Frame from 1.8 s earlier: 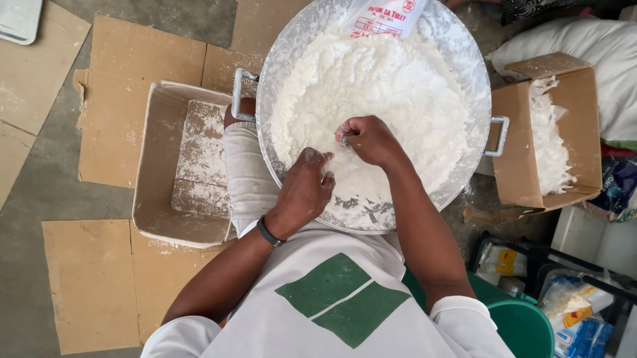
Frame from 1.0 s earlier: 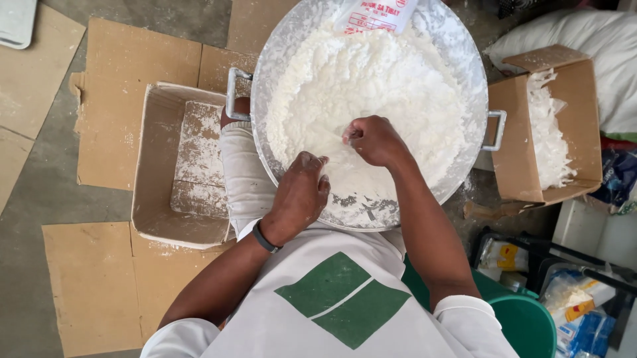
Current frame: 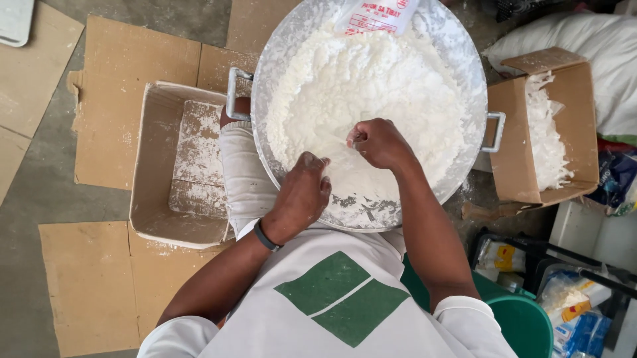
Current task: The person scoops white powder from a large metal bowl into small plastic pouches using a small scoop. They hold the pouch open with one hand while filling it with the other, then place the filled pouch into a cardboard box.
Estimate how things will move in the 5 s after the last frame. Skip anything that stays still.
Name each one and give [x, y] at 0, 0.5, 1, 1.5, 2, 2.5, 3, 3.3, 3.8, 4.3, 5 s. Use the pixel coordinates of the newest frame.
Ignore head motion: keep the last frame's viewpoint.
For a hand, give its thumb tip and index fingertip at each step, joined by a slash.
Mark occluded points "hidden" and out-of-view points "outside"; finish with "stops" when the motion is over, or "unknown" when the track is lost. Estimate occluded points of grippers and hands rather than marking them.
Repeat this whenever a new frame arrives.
small white plastic scoop: [346, 146] [352, 153] [345, 149] [371, 154] [334, 150] [368, 147] [341, 144] [368, 154] [339, 141] [367, 142] [365, 155]
small clear plastic pouch: [339, 167] [332, 163] [340, 171] [332, 161] [341, 174] [332, 162] [337, 169] [331, 160] [334, 165] [329, 158] [330, 158]
left hand: [326, 180]/[327, 161] [320, 170]/[320, 151] [327, 185]/[331, 167] [316, 168]/[317, 151] [325, 193]/[331, 174] [314, 169]/[316, 151] [322, 182]/[326, 164] [314, 166]/[316, 150] [317, 178]/[321, 160] [312, 165]/[314, 148] [315, 167]/[317, 149]
right hand: [356, 147]/[352, 145] [372, 163]/[372, 163] [358, 149]/[353, 148] [390, 164]/[388, 166] [345, 152]/[342, 152] [389, 159]/[388, 160] [348, 147]/[346, 146] [384, 162]/[384, 162] [348, 143]/[346, 142] [386, 156]/[382, 154] [383, 164]/[379, 163]

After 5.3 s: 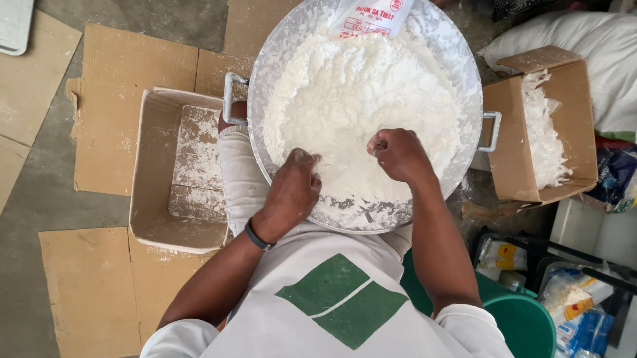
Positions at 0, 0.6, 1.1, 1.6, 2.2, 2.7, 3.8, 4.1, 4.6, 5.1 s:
small white plastic scoop: [357, 143] [365, 153] [336, 143] [358, 137] [361, 152] [335, 144] [329, 144] [360, 146] [322, 133] [352, 135]
right hand: [376, 153]/[371, 151] [384, 161]/[379, 161] [346, 144]/[343, 143] [376, 149]/[372, 148] [379, 161]/[376, 161] [345, 145]/[340, 145] [346, 152]/[344, 151] [381, 157]/[378, 157] [331, 136]/[328, 135] [367, 147]/[365, 145]

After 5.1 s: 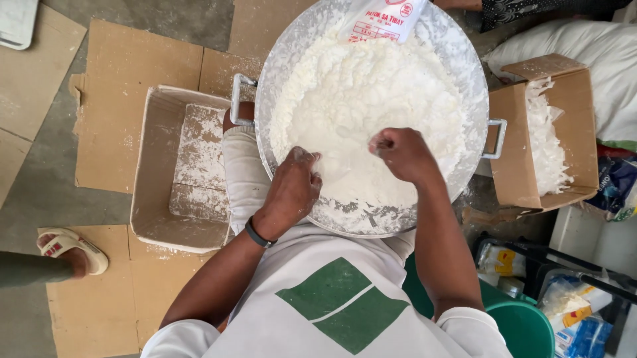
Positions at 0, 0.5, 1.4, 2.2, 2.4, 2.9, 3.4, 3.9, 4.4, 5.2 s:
small white plastic scoop: [358, 139] [345, 144] [351, 143] [355, 150] [363, 147] [358, 170] [347, 167] [354, 165] [361, 163] [378, 139]
small clear plastic pouch: [332, 166] [331, 164] [332, 161] [331, 160] [333, 160] [332, 163] [331, 163] [338, 161] [343, 164] [353, 156]
left hand: [316, 176]/[318, 157] [315, 176]/[318, 157] [315, 171]/[315, 152] [314, 170]/[315, 150] [314, 171]/[316, 151] [318, 173]/[321, 153] [317, 180]/[322, 164] [323, 175]/[328, 155] [323, 178]/[334, 160] [332, 174]/[336, 166]
right hand: [373, 152]/[372, 149] [359, 150]/[358, 148] [369, 153]/[366, 151] [374, 161]/[372, 161] [379, 159]/[377, 159] [365, 175]/[361, 174] [351, 173]/[357, 174] [353, 169]/[352, 155] [356, 168]/[365, 164] [376, 154]/[381, 149]

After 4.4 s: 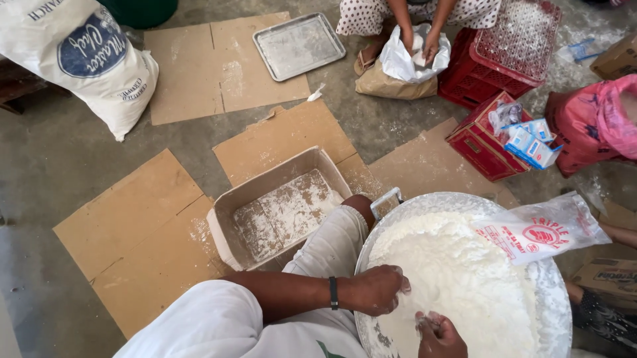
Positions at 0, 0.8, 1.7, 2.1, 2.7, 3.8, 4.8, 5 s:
small white plastic scoop: [423, 314] [438, 314] [447, 315] [442, 320] [433, 319] [448, 324] stops
small clear plastic pouch: [411, 301] [415, 305] [417, 300] [414, 310] stops
left hand: [391, 296]/[407, 292] [401, 300]/[406, 297] [415, 301]/[408, 295] [406, 300]/[411, 298] [418, 299]/[419, 306] [410, 297]/[409, 302] [412, 294]/[409, 298] [404, 290]/[405, 299]
right hand: [418, 314]/[424, 319] [427, 324]/[433, 324] [430, 314]/[428, 318] [424, 324]/[427, 328] [419, 326]/[421, 331] [429, 328]/[428, 318] [427, 337]/[432, 329] [431, 327]/[427, 317]

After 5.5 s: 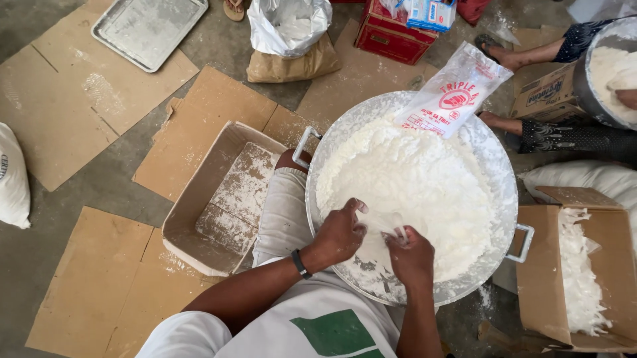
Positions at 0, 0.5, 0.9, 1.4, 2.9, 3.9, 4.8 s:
small white plastic scoop: [399, 229] [405, 230] [406, 227] [407, 221] [400, 239] [374, 187] [360, 175]
small clear plastic pouch: [379, 222] [379, 223] [382, 229] [376, 231] [372, 233] [374, 236] [372, 241]
left hand: [362, 226]/[364, 211] [376, 231]/[374, 209] [371, 252]/[365, 252] [364, 227]/[362, 222] [363, 221]/[358, 223] [361, 231]/[360, 227] [358, 238]/[357, 233]
right hand: [384, 241]/[386, 240] [393, 239]/[393, 237] [396, 237]/[395, 237] [398, 226]/[397, 224] [406, 244]/[405, 239] [384, 200]/[382, 198] [365, 184]/[366, 178]

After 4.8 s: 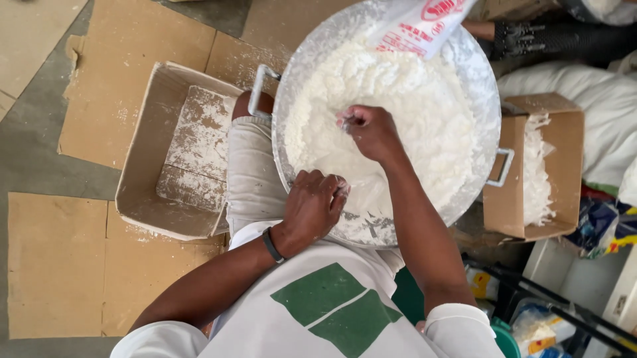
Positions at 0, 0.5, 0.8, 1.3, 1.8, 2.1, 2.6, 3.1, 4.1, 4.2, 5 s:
small white plastic scoop: [335, 117] [377, 173] [395, 166] [338, 118] [375, 191] [387, 165] [325, 130] [379, 181] [333, 132] [344, 138] [376, 195]
right hand: [342, 128]/[342, 121] [393, 184]/[387, 180] [404, 174]/[401, 164] [343, 125]/[344, 119] [397, 200]/[393, 193] [393, 172]/[392, 165] [330, 137]/[331, 132] [394, 192]/[388, 186] [345, 140]/[345, 136] [357, 148]/[358, 144] [384, 203]/[384, 201]

